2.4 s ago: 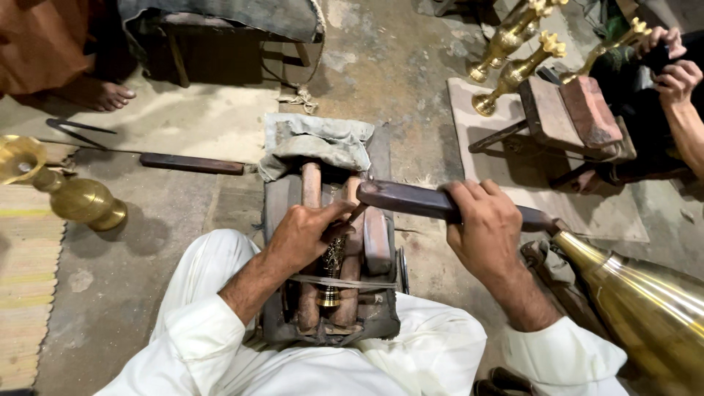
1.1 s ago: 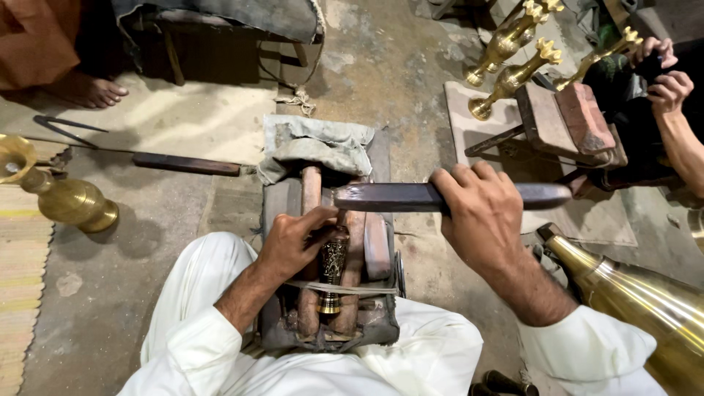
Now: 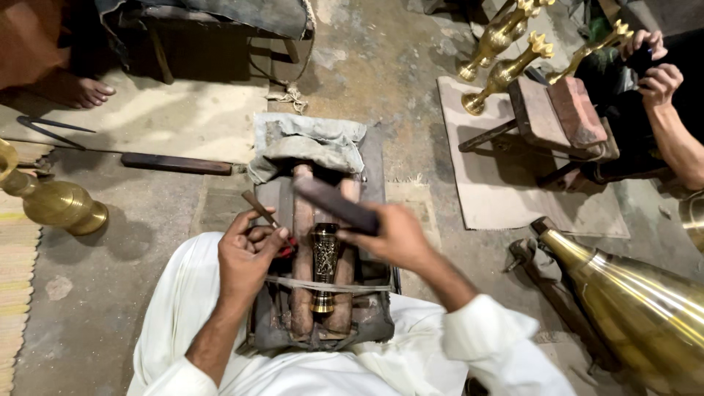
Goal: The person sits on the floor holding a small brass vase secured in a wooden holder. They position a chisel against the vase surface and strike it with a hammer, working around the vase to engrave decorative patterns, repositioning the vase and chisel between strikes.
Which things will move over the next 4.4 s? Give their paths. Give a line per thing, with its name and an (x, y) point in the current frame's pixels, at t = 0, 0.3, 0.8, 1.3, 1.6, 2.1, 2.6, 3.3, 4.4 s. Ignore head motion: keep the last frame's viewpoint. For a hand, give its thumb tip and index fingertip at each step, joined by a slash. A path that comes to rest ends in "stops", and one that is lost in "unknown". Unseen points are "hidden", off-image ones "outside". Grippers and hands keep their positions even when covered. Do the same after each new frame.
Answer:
dark wooden mallet stick: (347, 210) (325, 213) (371, 206) (412, 210) (430, 216) (444, 217) (431, 210) (413, 222) (414, 197)
small engraving chisel: (267, 218) (264, 228) (315, 225) (337, 235) (338, 235) (338, 236) (341, 235) (324, 240) (317, 239)
left hand: (283, 232)/(273, 211) (278, 246)/(268, 222) (320, 240)/(321, 223) (330, 247)/(336, 224) (328, 248)/(337, 223) (331, 247)/(339, 223) (331, 249)/(342, 226) (330, 252)/(327, 233) (326, 255)/(320, 234)
right hand: (342, 240)/(353, 218) (322, 243)/(338, 220) (367, 240)/(368, 220) (422, 223)/(421, 201) (440, 224)/(428, 203) (449, 229)/(437, 202) (456, 228)/(443, 196) (438, 238)/(429, 214) (426, 208)/(408, 184)

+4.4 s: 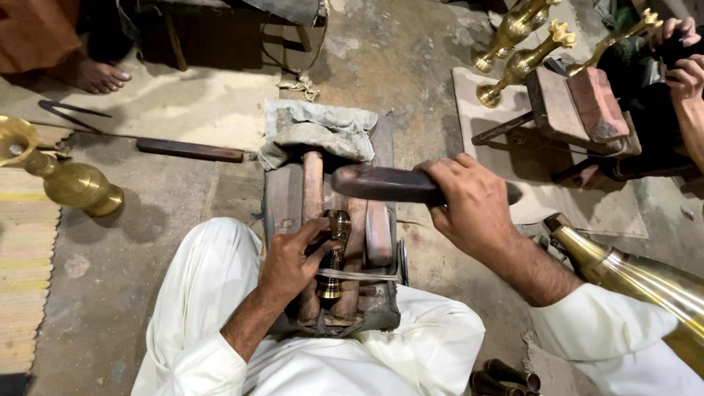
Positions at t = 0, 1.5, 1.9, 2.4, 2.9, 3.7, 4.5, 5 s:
dark wooden mallet stick: (424, 187) (445, 196) (427, 209) (443, 216) (433, 204) (443, 213) (333, 206) (357, 198)
small engraving chisel: (326, 228) (323, 226) (341, 235) (339, 236) (343, 234) (341, 233) (287, 223) (312, 224)
left hand: (334, 244)/(328, 222) (329, 240)/(326, 225) (342, 251)/(341, 227) (341, 250)/(341, 227) (341, 249)/(342, 225) (340, 249)/(343, 224) (299, 242)/(292, 220) (316, 243)/(317, 222)
right hand: (436, 199)/(418, 173) (444, 208)/(430, 187) (438, 223)/(428, 197) (449, 225)/(436, 202) (444, 217)/(434, 192) (450, 223)/(437, 196) (325, 231)/(343, 209) (350, 232)/(365, 206)

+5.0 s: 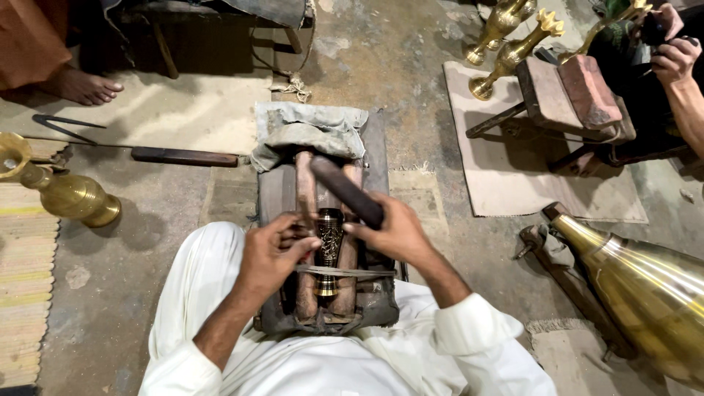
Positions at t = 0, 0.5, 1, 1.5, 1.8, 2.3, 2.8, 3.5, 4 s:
dark wooden mallet stick: (352, 196) (407, 215) (434, 207) (429, 191) (441, 204) (439, 203) (429, 211) (446, 216) (439, 203)
small engraving chisel: (308, 223) (340, 231) (338, 232) (342, 229) (344, 228) (340, 225) (335, 220) (351, 225) (349, 226)
left hand: (313, 242)/(313, 221) (338, 245)/(340, 221) (335, 243)/(338, 217) (336, 243)/(337, 220) (335, 244)/(340, 221) (337, 239)/(338, 215) (339, 238)/(336, 212) (342, 242)/(349, 217) (343, 240)/(348, 220)
right hand: (346, 230)/(361, 203) (418, 224)/(417, 206) (442, 214)/(425, 191) (441, 209)/(429, 187) (439, 206)/(431, 185) (450, 209)/(438, 187) (440, 225)/(431, 200) (450, 223)/(444, 197) (444, 224)/(445, 195)

